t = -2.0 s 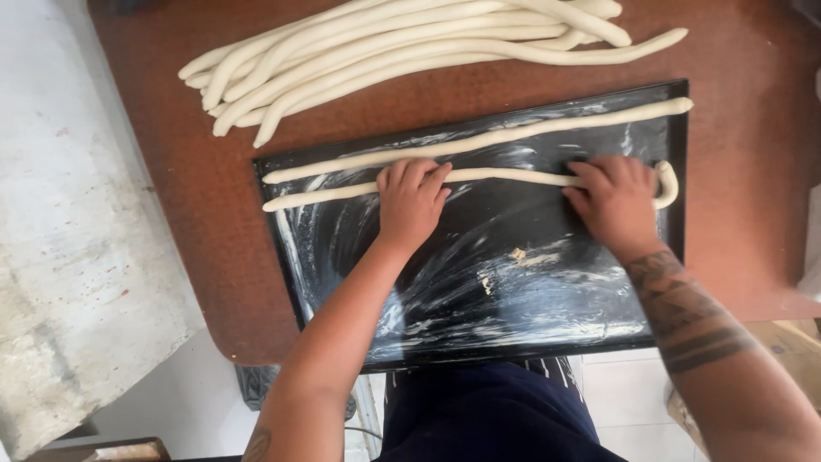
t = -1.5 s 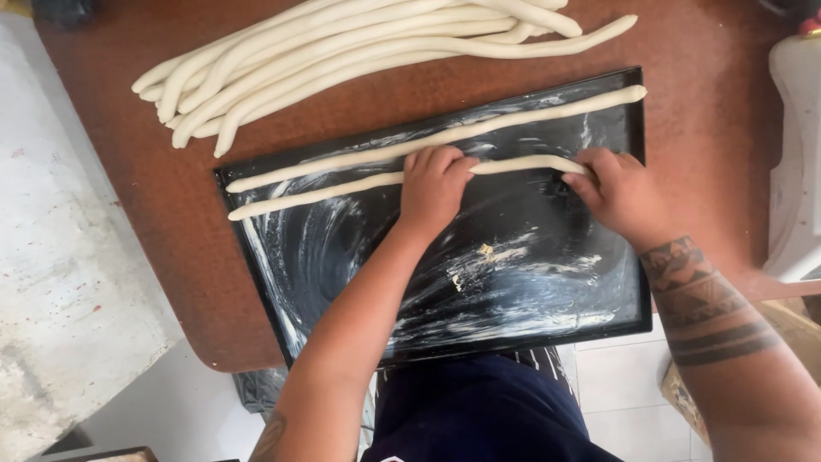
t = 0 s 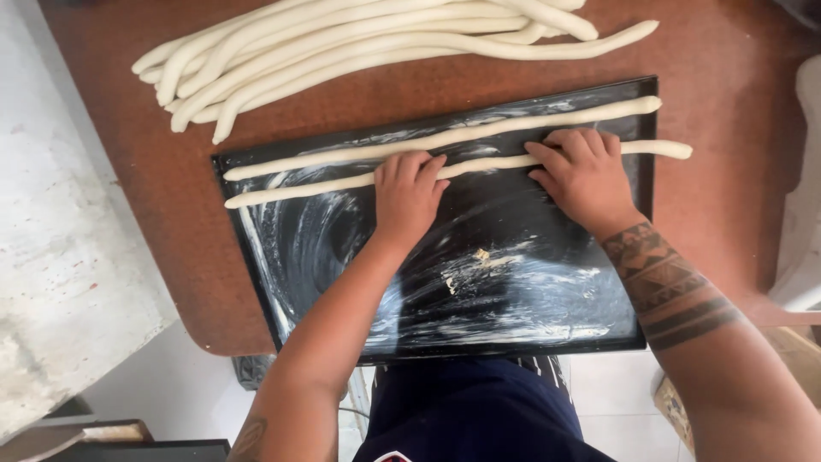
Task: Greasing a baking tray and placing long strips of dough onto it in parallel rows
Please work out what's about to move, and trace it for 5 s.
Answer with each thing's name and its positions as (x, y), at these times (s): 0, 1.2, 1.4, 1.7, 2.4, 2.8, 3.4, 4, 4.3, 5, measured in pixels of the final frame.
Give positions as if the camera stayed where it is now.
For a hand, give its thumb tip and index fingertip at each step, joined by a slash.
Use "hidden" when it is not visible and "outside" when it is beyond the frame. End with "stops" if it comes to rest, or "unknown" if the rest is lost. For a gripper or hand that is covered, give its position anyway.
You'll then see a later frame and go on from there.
long dough strip: (459, 168) (466, 161) (473, 160) (475, 162) (456, 169) (470, 164) (462, 160) (462, 160) (460, 163) (454, 165)
left hand: (447, 184)/(444, 160) (466, 188)/(458, 139) (424, 193)/(405, 143) (373, 203)/(355, 151) (280, 233)/(240, 198) (345, 229)/(320, 185) (484, 208)/(472, 160) (565, 163)/(574, 147) (578, 155)/(588, 148) (548, 157)/(559, 149)
right hand: (538, 171)/(535, 145) (464, 170)/(484, 126) (437, 184)/(451, 136) (372, 200)/(380, 150) (317, 236)/(319, 192) (403, 222)/(426, 179) (551, 198)/(593, 155) (673, 151)/(682, 129) (644, 167)/(640, 136) (614, 157)/(608, 140)

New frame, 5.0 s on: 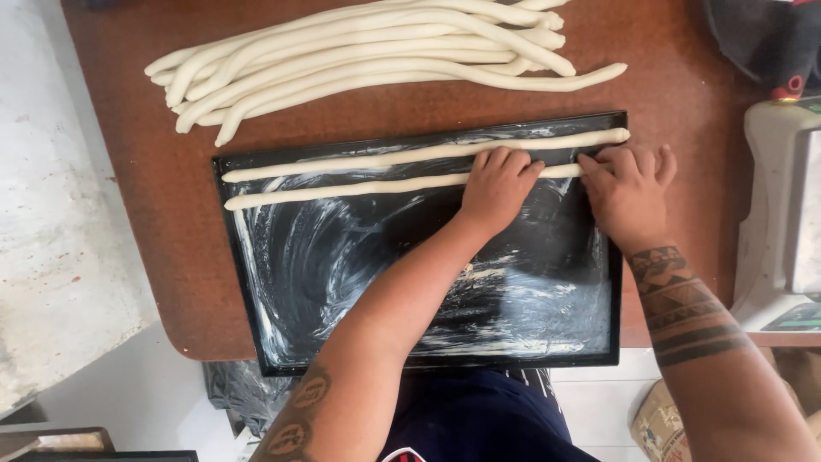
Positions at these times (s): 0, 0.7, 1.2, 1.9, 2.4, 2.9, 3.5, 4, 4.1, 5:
long dough strip: (410, 65) (410, 65) (420, 62) (407, 123) (420, 212) (426, 210) (419, 215) (408, 214) stops
left hand: (529, 173)/(538, 166) (544, 212)/(561, 178) (256, 126)/(227, 111) (197, 190)/(215, 182) (234, 252)/(248, 250) (238, 241)/(241, 223) (228, 236)/(226, 224) (224, 237)/(220, 228) (221, 235)/(218, 226) (232, 235)/(229, 223)
right hand: (588, 176)/(583, 161) (577, 178)/(569, 173) (522, 110)/(546, 80) (494, 115)/(518, 103) (478, 221)/(496, 220) (350, 231)/(350, 217) (335, 227)/(323, 213) (314, 224)/(304, 213) (314, 224)/(307, 211) (259, 266)/(240, 230)

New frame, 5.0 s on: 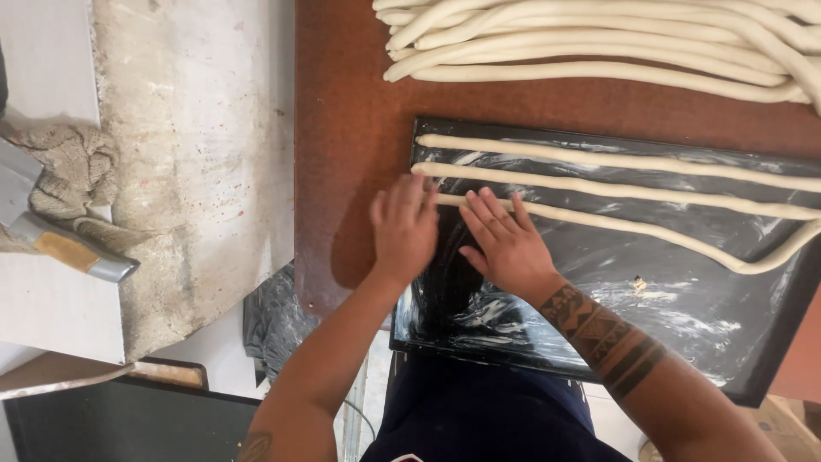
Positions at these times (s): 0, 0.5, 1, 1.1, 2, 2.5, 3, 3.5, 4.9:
long dough strip: (622, 225) (613, 226) (593, 219) (595, 220) (606, 217) (605, 219) (589, 221) (587, 220) (610, 221)
left hand: (444, 209)/(444, 196) (528, 233)/(539, 216) (645, 238)/(666, 228) (644, 237)/(660, 231) (581, 230)/(590, 213) (580, 223)/(589, 213) (674, 239)/(698, 229) (770, 283)/(806, 256) (454, 104)/(451, 75)
right hand: (461, 247)/(461, 207) (683, 252)/(714, 234) (774, 278)/(782, 268) (798, 280)/(789, 269) (683, 247)/(695, 222) (665, 234)/(667, 222) (806, 251)/(812, 242) (820, 260)/outside (752, 135)/(760, 122)

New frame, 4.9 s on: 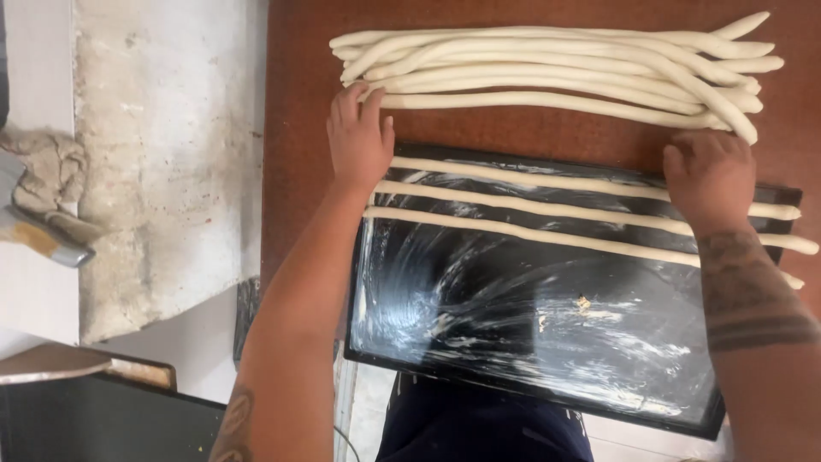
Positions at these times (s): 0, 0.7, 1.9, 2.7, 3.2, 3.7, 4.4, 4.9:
long dough strip: (558, 46) (558, 45) (557, 277) (529, 267) (527, 268) (528, 264) (551, 270) (573, 274)
left hand: (390, 119)/(384, 94) (421, 76)/(413, 49) (376, 253)/(379, 246) (380, 256)/(387, 240) (370, 236)/(371, 227) (359, 235)/(362, 223) (388, 242)/(392, 219) (552, 271)/(565, 271)
right hand: (675, 153)/(682, 142) (693, 111)/(706, 96) (732, 308)/(736, 315) (435, 266)/(436, 248) (453, 248)/(448, 233) (500, 263)/(497, 247) (629, 304)/(653, 278) (698, 328)/(710, 319)

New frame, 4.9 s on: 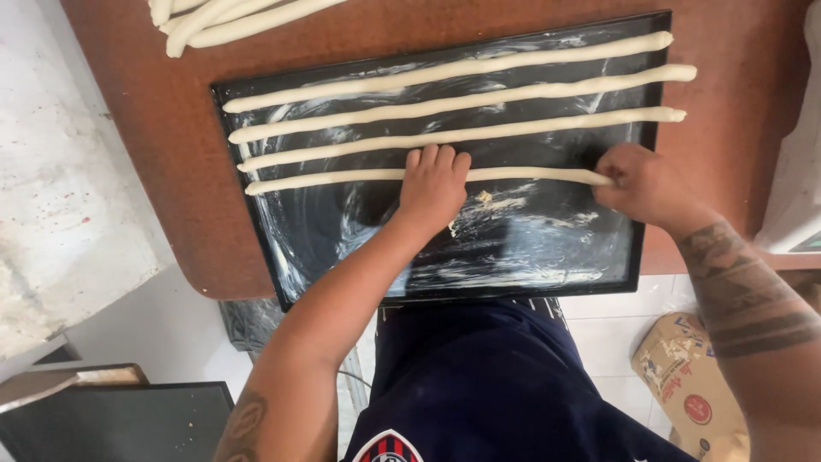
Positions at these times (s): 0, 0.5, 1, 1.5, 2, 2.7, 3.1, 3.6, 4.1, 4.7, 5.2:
long dough strip: (462, 173) (468, 168) (473, 170) (474, 168) (461, 168) (459, 169) (459, 167) (477, 163) (460, 168) (446, 168) (453, 168)
left hand: (445, 176)/(456, 173) (458, 186)/(468, 162) (410, 184)/(412, 167) (417, 173)/(419, 163) (489, 165)/(504, 150) (552, 163)/(561, 152) (601, 199)/(618, 161) (534, 214)/(543, 167) (386, 209)/(362, 167) (281, 213)/(249, 181) (213, 39)/(168, 4)
right hand: (600, 193)/(609, 181) (615, 170)/(619, 160) (495, 179)/(497, 159) (517, 169)/(515, 159) (654, 163)/(646, 139) (665, 156)/(666, 138) (636, 174)/(647, 139) (534, 208)/(552, 161) (384, 224)/(384, 172) (345, 212)/(345, 162) outside

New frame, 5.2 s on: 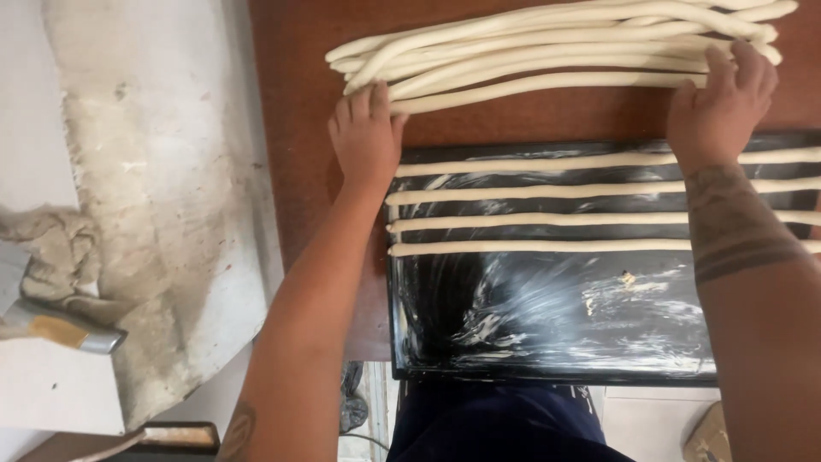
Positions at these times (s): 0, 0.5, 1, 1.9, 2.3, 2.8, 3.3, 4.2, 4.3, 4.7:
long dough strip: (552, 60) (557, 58) (640, 240) (619, 290) (602, 293) (594, 292) (595, 290) (617, 286) stops
left hand: (405, 113)/(381, 82) (423, 115)/(427, 110) (432, 265)/(420, 250) (433, 306)/(433, 293) (418, 285)/(414, 272) (406, 280)/(400, 273) (401, 283)/(399, 272) (409, 293)/(406, 272) (443, 295)/(442, 274) (604, 283)/(623, 266)
right hand: (698, 93)/(711, 53) (690, 80)/(698, 84) outside (536, 292)/(539, 272) (531, 283)/(532, 268) (530, 281)/(530, 267) (541, 277)/(539, 267) (619, 286)/(614, 275) (628, 288)/(624, 277) (692, 296)/(695, 279)

